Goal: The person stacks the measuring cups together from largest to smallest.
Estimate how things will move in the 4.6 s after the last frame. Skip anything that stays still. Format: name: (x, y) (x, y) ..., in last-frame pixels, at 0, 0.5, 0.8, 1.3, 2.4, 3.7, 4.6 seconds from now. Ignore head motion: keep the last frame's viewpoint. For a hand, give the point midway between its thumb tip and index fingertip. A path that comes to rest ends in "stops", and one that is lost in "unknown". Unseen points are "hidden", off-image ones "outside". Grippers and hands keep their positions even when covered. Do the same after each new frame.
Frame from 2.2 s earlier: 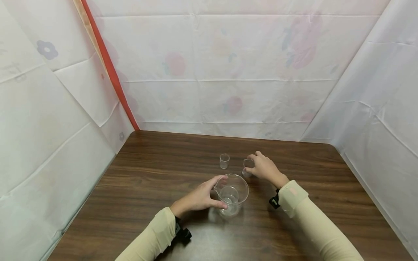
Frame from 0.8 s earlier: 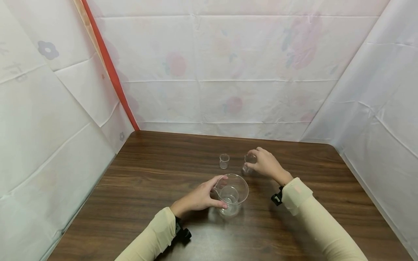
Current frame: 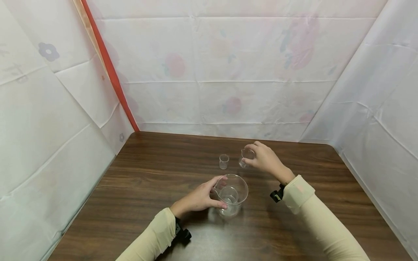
medium-small clear glass measuring cup: (246, 158) (244, 156) (243, 155) (241, 155) (238, 160) (234, 172) (232, 180)
right hand: (238, 155) (235, 154) (234, 153) (233, 153) (230, 158) (225, 170) (223, 179)

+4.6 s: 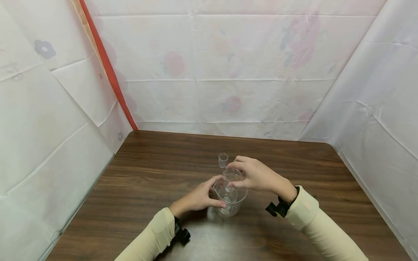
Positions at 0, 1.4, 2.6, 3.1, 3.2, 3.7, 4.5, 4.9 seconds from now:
medium-small clear glass measuring cup: (231, 179) (229, 189) (227, 193) (227, 195) stops
right hand: (222, 179) (220, 189) (218, 194) (218, 196) stops

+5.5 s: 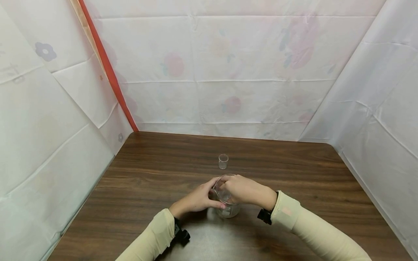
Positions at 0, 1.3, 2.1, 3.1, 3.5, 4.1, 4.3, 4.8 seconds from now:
right hand: (216, 198) (217, 197) (217, 196) (217, 190) (218, 186) (219, 178) (219, 177) (221, 172)

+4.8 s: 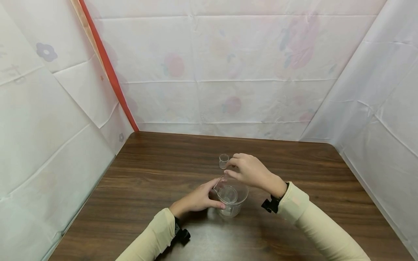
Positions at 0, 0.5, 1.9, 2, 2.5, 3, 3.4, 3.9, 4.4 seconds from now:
right hand: (221, 172) (223, 169) (224, 161) (223, 161) (221, 160) (216, 159) stops

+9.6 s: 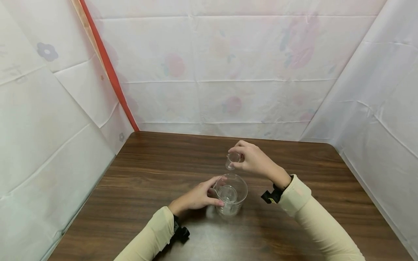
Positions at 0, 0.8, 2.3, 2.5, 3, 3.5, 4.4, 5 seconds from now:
smallest clear glass measuring cup: (233, 161) (232, 167) (229, 186) (229, 188) (228, 191) (228, 193) (226, 196) (226, 197)
right hand: (224, 160) (224, 167) (220, 187) (219, 190) (217, 194) stops

